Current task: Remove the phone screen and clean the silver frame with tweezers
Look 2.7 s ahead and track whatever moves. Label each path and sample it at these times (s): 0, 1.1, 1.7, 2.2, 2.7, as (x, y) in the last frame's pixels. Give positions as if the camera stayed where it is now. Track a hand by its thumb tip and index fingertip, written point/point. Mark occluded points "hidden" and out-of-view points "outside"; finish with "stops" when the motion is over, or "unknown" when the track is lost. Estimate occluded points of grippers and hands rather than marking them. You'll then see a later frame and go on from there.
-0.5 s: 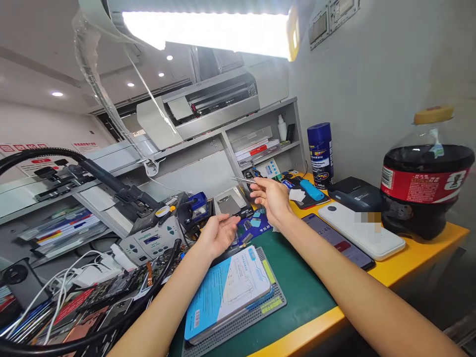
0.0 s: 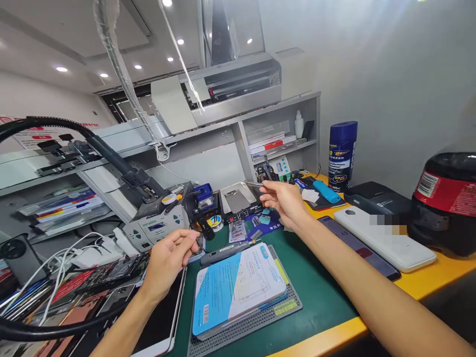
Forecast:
metal tweezers: (256, 184) (247, 219) hidden hidden hidden
left hand: (199, 233)/(199, 237) (195, 271)/(200, 275) (198, 282)/(203, 284) (201, 303)/(209, 307) (206, 306)/(214, 310)
right hand: (263, 181)/(261, 184) (249, 212)/(249, 217) (244, 206)/(250, 206) (223, 210)/(226, 203) (223, 212)/(226, 203)

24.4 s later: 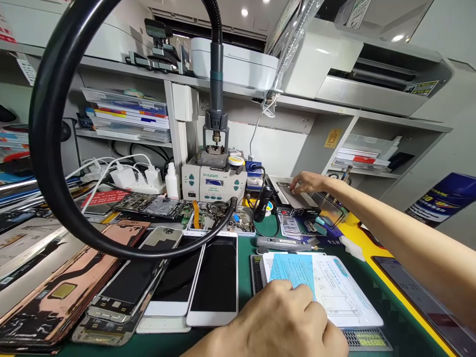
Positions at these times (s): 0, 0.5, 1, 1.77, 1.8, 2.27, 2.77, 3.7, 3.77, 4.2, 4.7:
gray phone screen with orange flex cable: hidden (300, 196) (294, 192) (306, 192) (308, 192) (334, 271) (332, 278) (327, 292) stops
metal tweezers: hidden hidden hidden hidden hidden hidden hidden hidden hidden (344, 233) (414, 264)
left hand: (314, 319)/(313, 344) (310, 306)/(306, 323) (303, 279)/(302, 291) (299, 271)/(300, 276) (298, 270)/(299, 275) (281, 267)/(280, 223) (293, 302)/(293, 260) (297, 314)/(295, 273) (297, 315)/(294, 276) (298, 313)/(294, 283) (294, 311)/(297, 267)

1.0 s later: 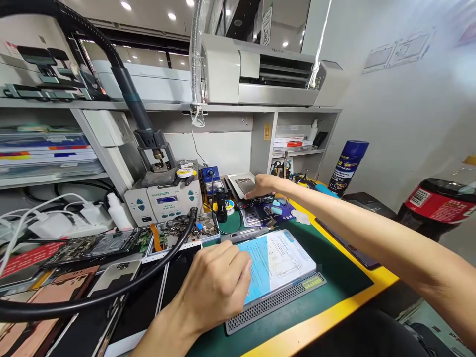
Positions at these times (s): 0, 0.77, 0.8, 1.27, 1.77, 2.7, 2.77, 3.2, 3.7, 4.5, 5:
gray phone screen with orange flex cable: (248, 185) (255, 183) (257, 183) (275, 243) (275, 249) (273, 262) stops
metal tweezers: hidden hidden hidden hidden hidden hidden hidden (283, 210) (315, 219) (282, 282) (279, 276)
left hand: (246, 260)/(249, 270) (243, 255)/(246, 259) (242, 255)/(245, 258) (233, 257)/(228, 220) (244, 282)/(244, 247) (248, 290)/(246, 258) (248, 291)/(246, 260) (249, 289)/(246, 266) (247, 289)/(248, 252) (237, 299)/(254, 287) unknown
right hand: (251, 193)/(255, 191) (261, 188)/(265, 187) (263, 188)/(267, 187) (312, 251)/(291, 230) unknown

